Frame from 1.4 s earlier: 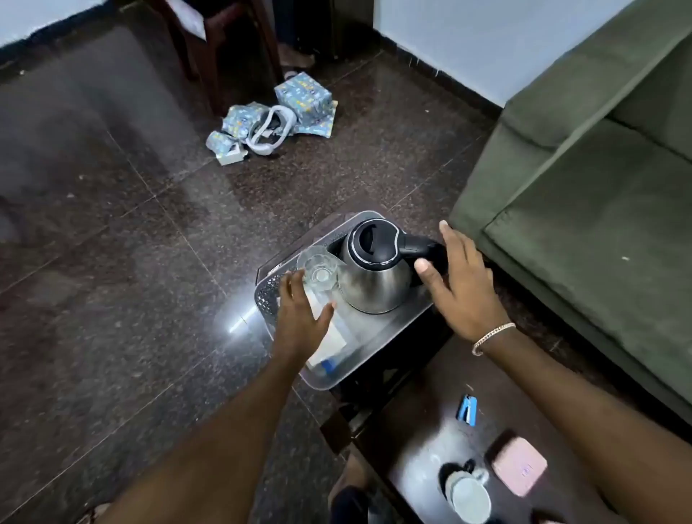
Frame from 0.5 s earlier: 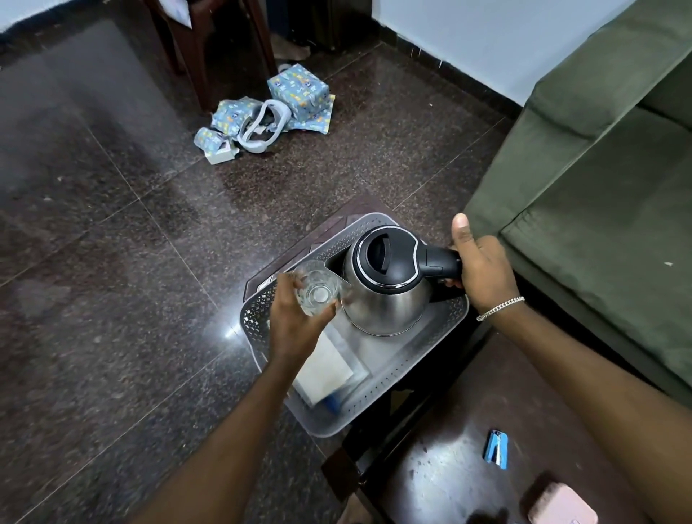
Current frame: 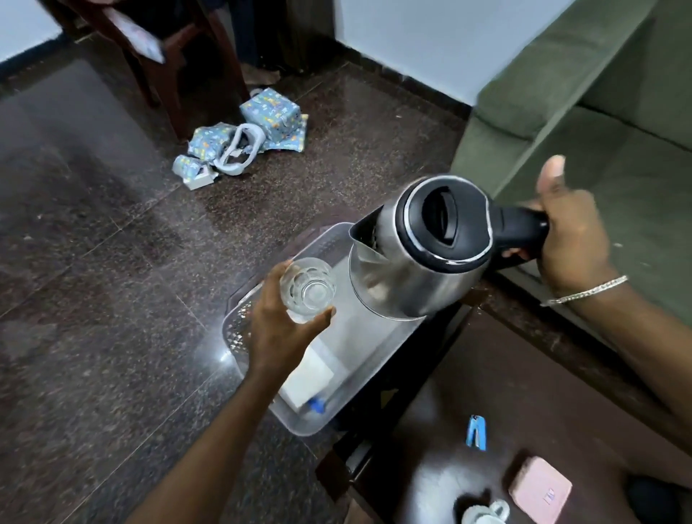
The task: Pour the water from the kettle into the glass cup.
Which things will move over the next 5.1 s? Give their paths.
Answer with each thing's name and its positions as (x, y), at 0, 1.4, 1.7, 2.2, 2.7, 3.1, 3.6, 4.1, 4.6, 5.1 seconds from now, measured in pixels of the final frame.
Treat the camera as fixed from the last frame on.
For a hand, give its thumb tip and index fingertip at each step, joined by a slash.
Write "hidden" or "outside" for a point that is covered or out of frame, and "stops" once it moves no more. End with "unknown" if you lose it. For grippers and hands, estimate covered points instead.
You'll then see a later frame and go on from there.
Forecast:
steel kettle with black handle: (430, 246) outside outside outside outside outside outside outside outside (680, 372)
clear drinking glass: (309, 287) (592, 433) (590, 431) (590, 431) (590, 431) (588, 431) (587, 430) (588, 430) (586, 431) (581, 431)
left hand: (334, 311)/(293, 266) (593, 466)/(588, 404) (592, 467)/(591, 407) (591, 466)/(591, 409) (592, 465)/(592, 409) (591, 465)/(590, 409) (592, 466)/(587, 406) (593, 467)/(588, 407) (596, 471)/(586, 404) (565, 431)/(532, 336)
right hand: (547, 158)/(499, 231) outside outside outside outside outside outside outside outside outside

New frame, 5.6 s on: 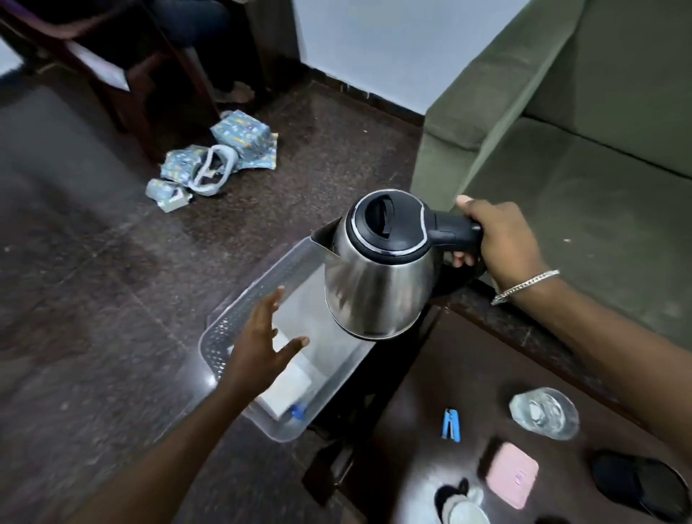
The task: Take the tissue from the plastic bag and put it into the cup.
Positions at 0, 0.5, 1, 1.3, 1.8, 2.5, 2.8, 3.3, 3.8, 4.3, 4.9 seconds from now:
steel kettle with black handle: (384, 263) (321, 282) (318, 282) stops
clear plastic bag with blue zip: (289, 384) (289, 384) (289, 384) (282, 366) (284, 357) (479, 442) (587, 434) outside outside outside outside
white folded tissue: (284, 387) (284, 387) (284, 387) (277, 370) (282, 364) (468, 448) (534, 456) outside outside outside outside
left hand: (309, 338)/(283, 288) (269, 354)/(242, 321) (262, 358)/(238, 336) (256, 351)/(244, 347) (263, 339)/(263, 339) (450, 373)/(458, 371) (501, 397)/(495, 390) outside outside outside outside
right hand: (456, 196)/(449, 246) (366, 235)/(376, 273) (367, 238)/(372, 275) (374, 243)/(365, 257) (300, 364)/(326, 326) (548, 380)/(483, 391) outside/(691, 463) outside outside outside outside

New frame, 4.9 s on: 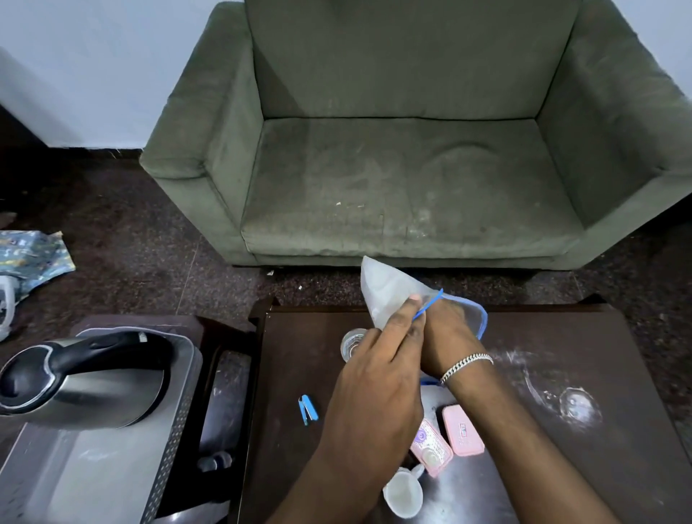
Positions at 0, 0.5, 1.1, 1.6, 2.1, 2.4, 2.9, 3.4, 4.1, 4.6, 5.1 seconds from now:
clear plastic bag with blue zip: (409, 300) (431, 301) (400, 332) (378, 367) (356, 338) (354, 344) (353, 344) (351, 345) (361, 331) (368, 340) (391, 304)
white folded tissue: (384, 290) (398, 273) (376, 303) (392, 307) (477, 316) (475, 327) (459, 350) (441, 353) (454, 349) stops
left hand: (398, 374)/(419, 322) (409, 376)/(432, 332) (374, 357)/(388, 315) (336, 344)/(350, 298) (315, 357)/(331, 314) (316, 358)/(333, 319) (315, 360)/(328, 324) (317, 354)/(325, 322) (342, 336)/(338, 313) (343, 373)/(342, 336) (348, 347)/(330, 271)
right hand: (403, 314)/(393, 325) (388, 354)/(373, 362) (381, 332)/(374, 337) (391, 315)/(402, 250) (484, 307)/(486, 297) (500, 321)/(483, 307) (489, 347)/(468, 339) (459, 355)/(445, 344) (376, 377)/(382, 362) (409, 305)/(416, 322) (468, 231)/(462, 228)

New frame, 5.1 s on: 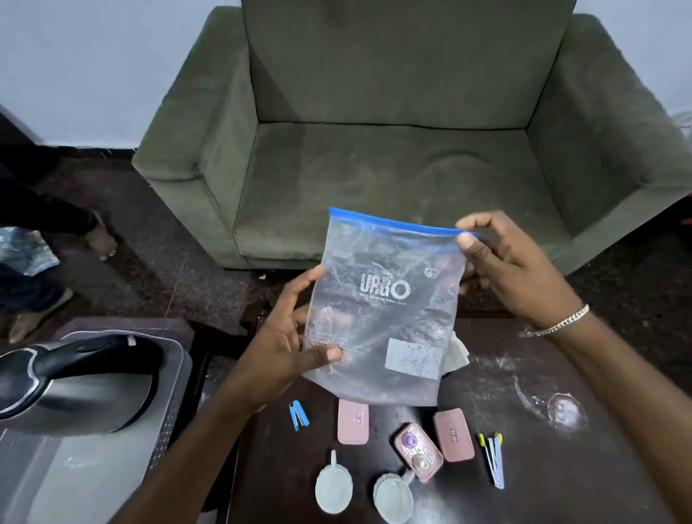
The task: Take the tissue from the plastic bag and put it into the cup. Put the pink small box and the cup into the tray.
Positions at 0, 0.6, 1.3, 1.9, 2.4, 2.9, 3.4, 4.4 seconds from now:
clear plastic bag with blue zip: (385, 308) (389, 319) (352, 327) (123, 442) (61, 492) (76, 489) (92, 497) (92, 497)
left hand: (342, 351)/(324, 275) (351, 324)/(348, 295) (298, 303)/(293, 308) (68, 460)/(69, 443) (0, 512)/(38, 474) outside/(72, 481) (124, 476)/(122, 443) (357, 449)/(362, 382)
right hand: (461, 237)/(455, 235) (425, 318)/(424, 282) (396, 300)/(403, 311) (175, 428)/(168, 408) (97, 496)/(102, 481) (107, 496)/(103, 481) (170, 444)/(178, 414) (447, 474)/(402, 427)

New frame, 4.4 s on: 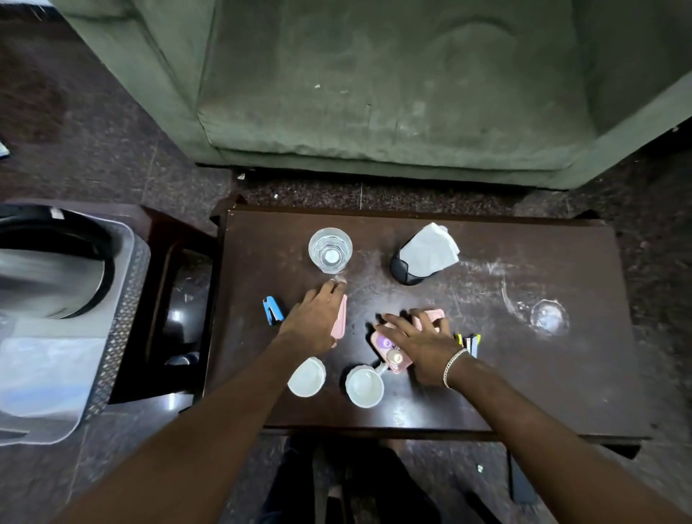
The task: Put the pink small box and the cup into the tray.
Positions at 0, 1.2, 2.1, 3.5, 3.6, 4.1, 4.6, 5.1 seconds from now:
small pink box: (337, 317) (332, 317) (331, 317) outside outside (36, 372) (41, 374) (51, 386)
small pink box: (391, 348) (385, 323) stops
pair of tiny purple and cream cups: (390, 349) (390, 349) (392, 298) (86, 306) (63, 315) (74, 347) (50, 357) (57, 364)
left hand: (331, 343)/(340, 281) (322, 336)/(332, 287) (326, 340)/(331, 287) (19, 412)/outside outside (32, 410)/(37, 334) (47, 405)/(48, 337) (56, 417)/(62, 344)
right hand: (420, 368)/(379, 325) (375, 348)/(386, 287) (401, 307)/(391, 294) (86, 300)/(70, 295) (56, 311)/(57, 312) (63, 340)/(83, 340) (36, 350)/(53, 348) (33, 376)/(50, 348)

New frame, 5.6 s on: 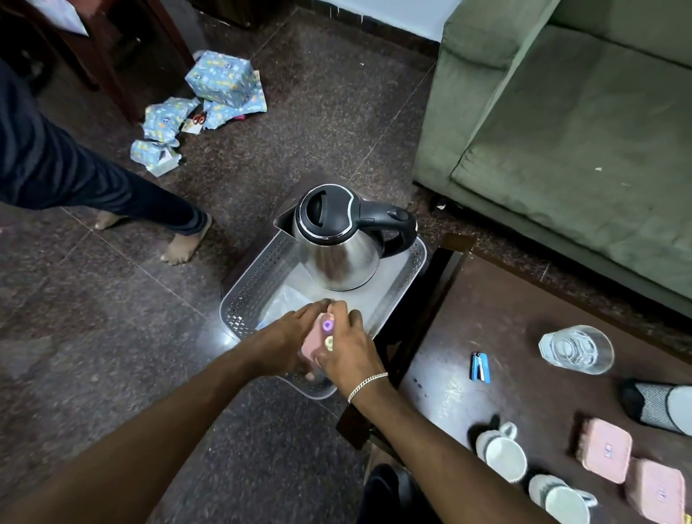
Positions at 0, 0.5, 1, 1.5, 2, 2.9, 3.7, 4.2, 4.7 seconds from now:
small pink box: (604, 449) (604, 449) (604, 449) (613, 455) (581, 433) (260, 311) (268, 307) stops
small pink box: (657, 491) (657, 491) (657, 491) (654, 492) (647, 464) (305, 317) (290, 321) (294, 321) (300, 324)
left hand: (311, 373)/(326, 300) (379, 386)/(360, 317) (608, 464)/(617, 408) (593, 485)/(618, 421) (565, 459)/(588, 396) (256, 341)/(273, 277) (258, 326)/(286, 276) (253, 334)/(280, 273) (246, 344)/(275, 281)
right hand: (317, 353)/(329, 312) (447, 406)/(476, 369) (668, 494)/(680, 469) outside/(655, 455) (642, 505)/(655, 429) (283, 345)/(325, 277) (280, 340)/(307, 302) (287, 350)/(318, 308) (304, 358)/(329, 313)

